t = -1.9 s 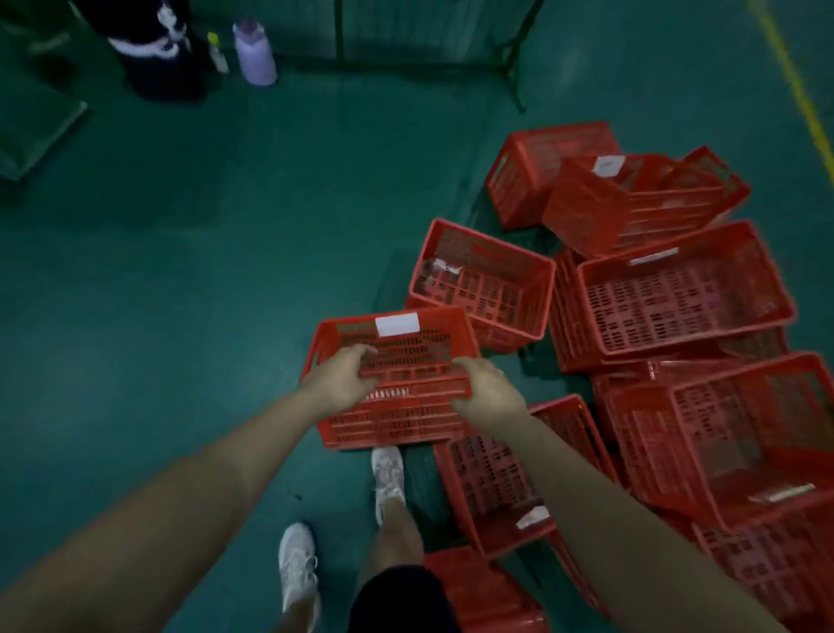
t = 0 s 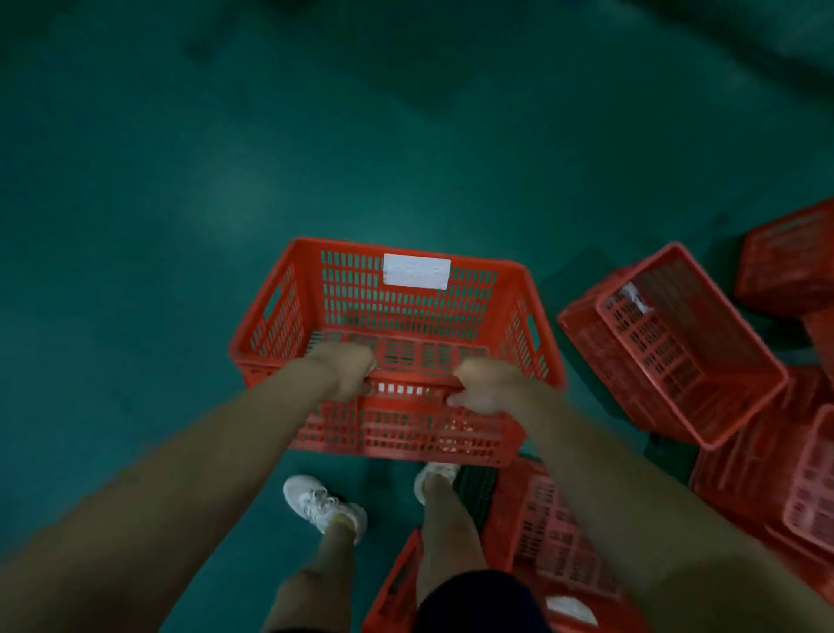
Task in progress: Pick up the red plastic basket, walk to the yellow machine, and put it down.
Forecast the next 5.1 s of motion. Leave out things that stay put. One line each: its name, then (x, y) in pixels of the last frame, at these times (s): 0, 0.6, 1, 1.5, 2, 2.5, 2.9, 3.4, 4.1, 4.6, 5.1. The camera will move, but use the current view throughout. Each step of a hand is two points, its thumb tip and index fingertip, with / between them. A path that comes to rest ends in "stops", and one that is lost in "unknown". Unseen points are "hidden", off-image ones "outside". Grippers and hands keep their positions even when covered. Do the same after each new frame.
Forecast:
red plastic basket with white label: (397, 350) outside outside outside outside outside outside outside outside outside outside
left hand: (373, 389)/(365, 377) outside outside outside outside outside outside outside outside outside outside
right hand: (445, 399)/(454, 383) outside outside outside outside outside outside outside outside outside outside

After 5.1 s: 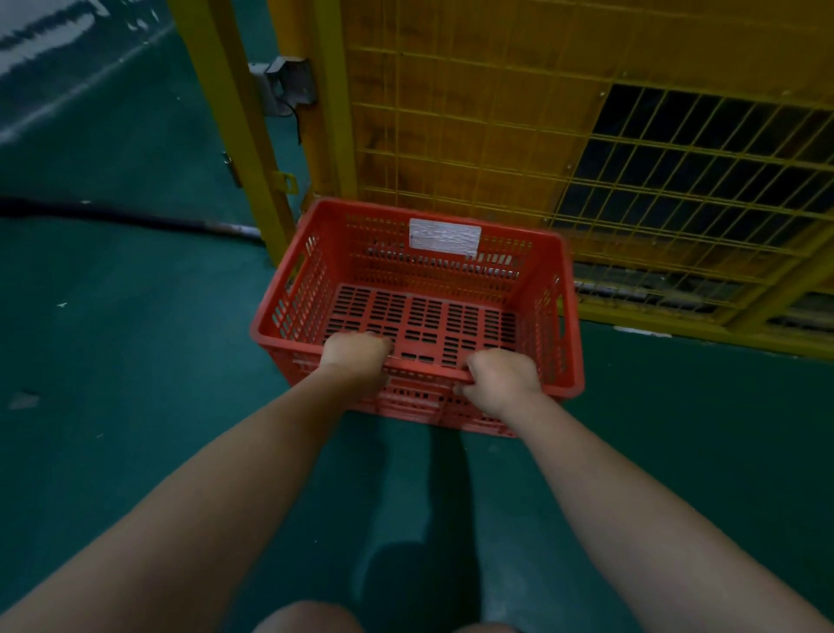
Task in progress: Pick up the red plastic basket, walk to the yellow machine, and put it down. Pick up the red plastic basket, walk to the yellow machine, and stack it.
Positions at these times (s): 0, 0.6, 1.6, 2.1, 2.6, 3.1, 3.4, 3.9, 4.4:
red plastic basket with white label: (420, 316) (402, 433) stops
left hand: (384, 372)/(384, 355) outside unknown

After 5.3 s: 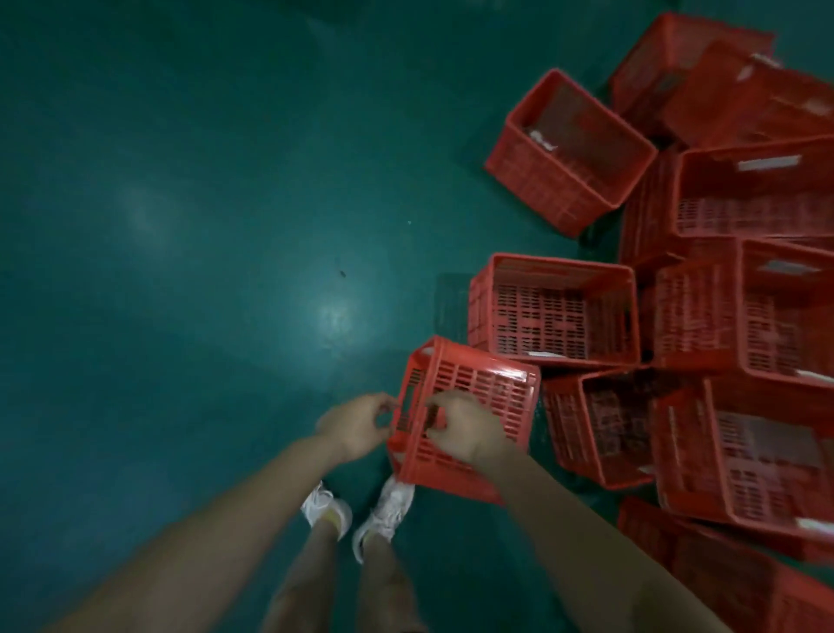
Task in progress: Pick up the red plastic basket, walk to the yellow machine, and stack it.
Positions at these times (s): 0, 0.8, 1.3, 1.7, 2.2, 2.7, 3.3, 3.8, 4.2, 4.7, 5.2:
red plastic basket labeled 231: (465, 418) (476, 409) (402, 411) (276, 404) (79, 427) outside outside outside outside outside outside
left hand: (394, 429)/(396, 405) (368, 465)/(380, 445) (368, 455)/(375, 422) (250, 422)/(258, 409) (11, 363)/(9, 355) outside outside outside unknown
right hand: (431, 427)/(424, 401) (407, 483)/(408, 456) (414, 429)/(409, 410) (307, 400)/(310, 379) (52, 374)/(68, 340) outside outside outside unknown

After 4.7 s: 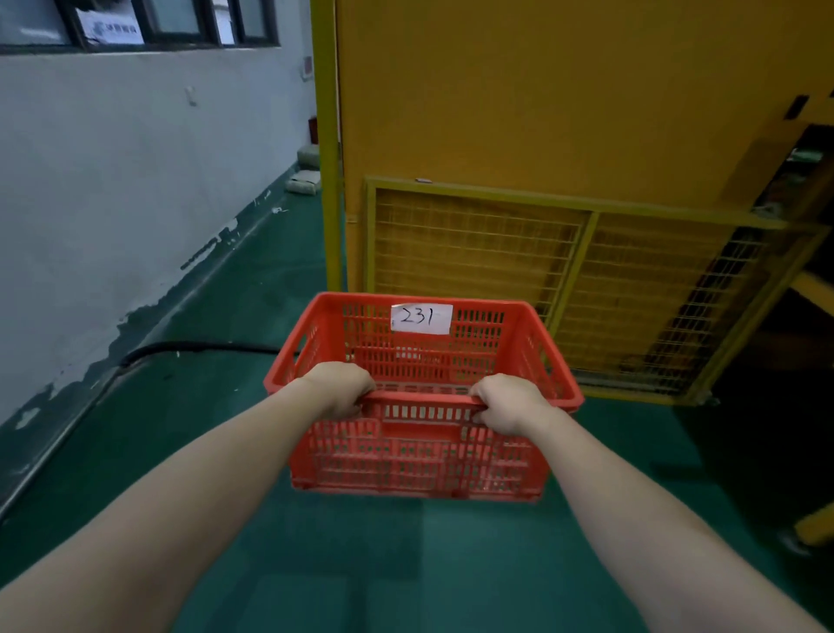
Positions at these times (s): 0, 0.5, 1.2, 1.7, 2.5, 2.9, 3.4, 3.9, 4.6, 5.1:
red plastic basket labeled 231: (422, 395) (415, 308) (408, 311) (405, 331) (405, 333) (402, 333) (403, 330) (403, 330) (403, 330) hidden
left hand: (358, 404)/(365, 403) (373, 310)/(376, 312) (378, 317)/(381, 320) (381, 342)/(382, 346) (379, 350)/(378, 353) (377, 352)/(376, 355) (394, 328)/(399, 326) (410, 284)/(417, 283) (521, 335)/(541, 332) outside
right hand: (475, 413)/(470, 406) (451, 315)/(445, 317) (432, 322)/(429, 325) (430, 350)/(427, 353) (429, 358)/(425, 362) (427, 361)/(421, 363) (429, 336)/(426, 332) (442, 285)/(444, 279) (540, 361)/(564, 355) outside

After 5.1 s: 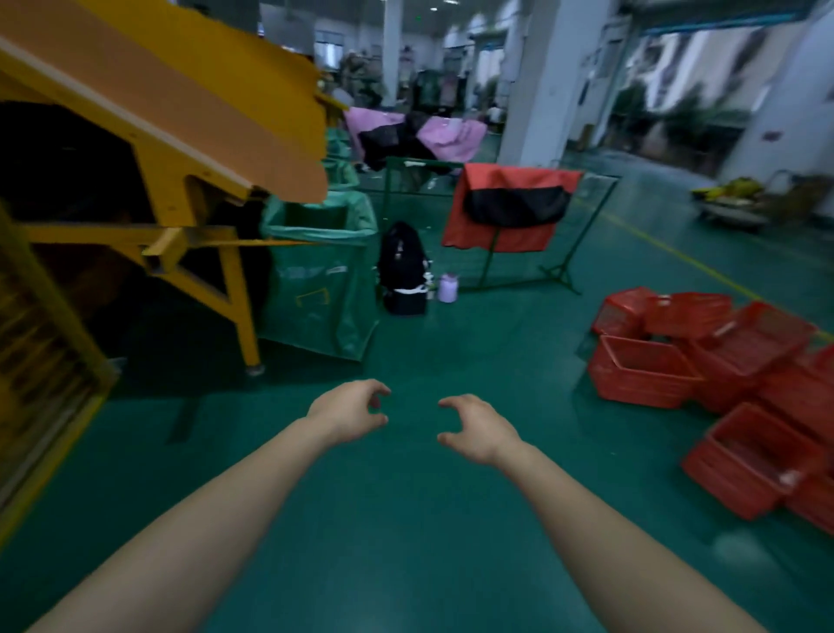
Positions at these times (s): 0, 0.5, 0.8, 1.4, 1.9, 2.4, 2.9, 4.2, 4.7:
red plastic basket with paper scraps: (642, 372) (642, 372) (642, 372) (642, 372) (642, 372) (642, 372) (642, 372) (629, 366) (632, 358)
left hand: (389, 417)/(389, 389) (587, 368)/(587, 348) (636, 331)/(638, 316) (684, 306)/(686, 295) (721, 293)/(715, 284) (712, 284)/(707, 278) (690, 289)/(682, 286) (646, 377)/(641, 374) (649, 362)/(647, 365)
right hand: (439, 433)/(442, 399) (637, 399)/(642, 374) (674, 354)/(686, 337) (716, 316)/(729, 304) (754, 301)/(756, 291) (738, 290)/(739, 283) (711, 290)/(704, 292) (660, 378)/(656, 380) (667, 367)/(664, 370)

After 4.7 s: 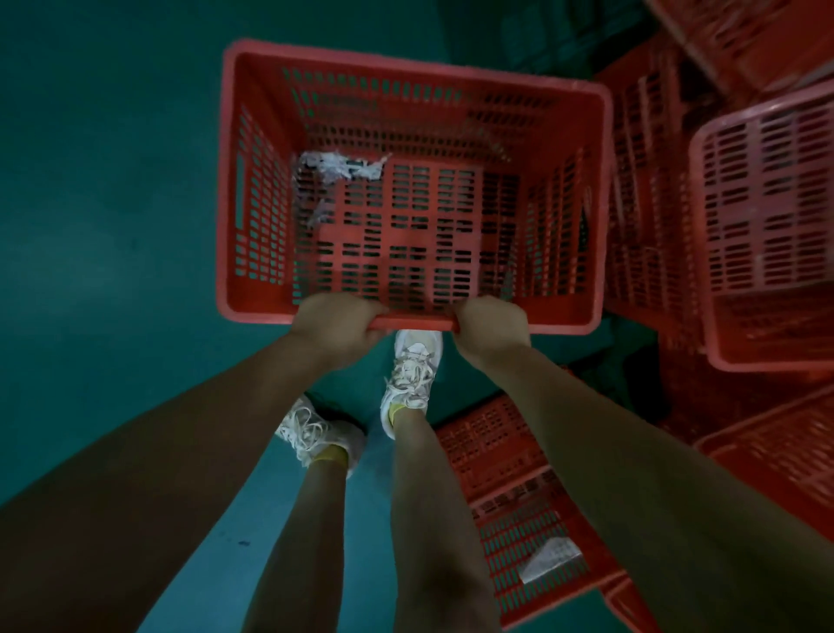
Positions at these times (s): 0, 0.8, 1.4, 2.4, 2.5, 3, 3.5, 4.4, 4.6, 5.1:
red plastic basket with paper scraps: (414, 196) outside hidden hidden hidden hidden hidden hidden hidden hidden

